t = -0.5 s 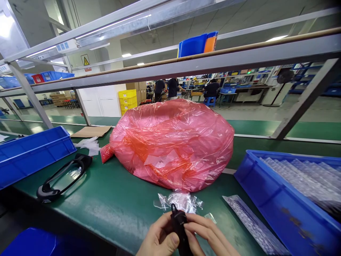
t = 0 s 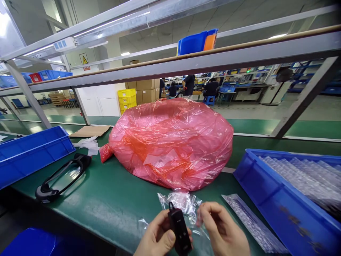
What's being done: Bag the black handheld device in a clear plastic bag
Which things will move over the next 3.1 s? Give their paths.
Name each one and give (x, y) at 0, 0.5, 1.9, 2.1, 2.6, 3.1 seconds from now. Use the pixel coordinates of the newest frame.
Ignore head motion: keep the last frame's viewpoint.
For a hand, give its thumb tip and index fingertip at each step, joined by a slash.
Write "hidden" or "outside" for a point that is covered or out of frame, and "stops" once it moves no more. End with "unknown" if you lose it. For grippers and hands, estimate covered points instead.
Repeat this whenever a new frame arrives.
black handheld device with cables: (180, 230) (140, 205) (146, 215) (147, 212) (176, 189) (185, 183)
small clear protective film: (199, 217) (180, 200) hidden hidden hidden hidden
left hand: (172, 234)/(180, 215) (136, 206)/(137, 196) (141, 214)/(143, 203) (142, 211)/(145, 200) (172, 186)/(171, 180) (141, 160)/(139, 161)
right hand: (201, 209)/(201, 216) (182, 198)/(181, 199) (185, 199)/(179, 192) (184, 196)/(180, 194) (178, 203)/(175, 206) (191, 193)/(181, 202)

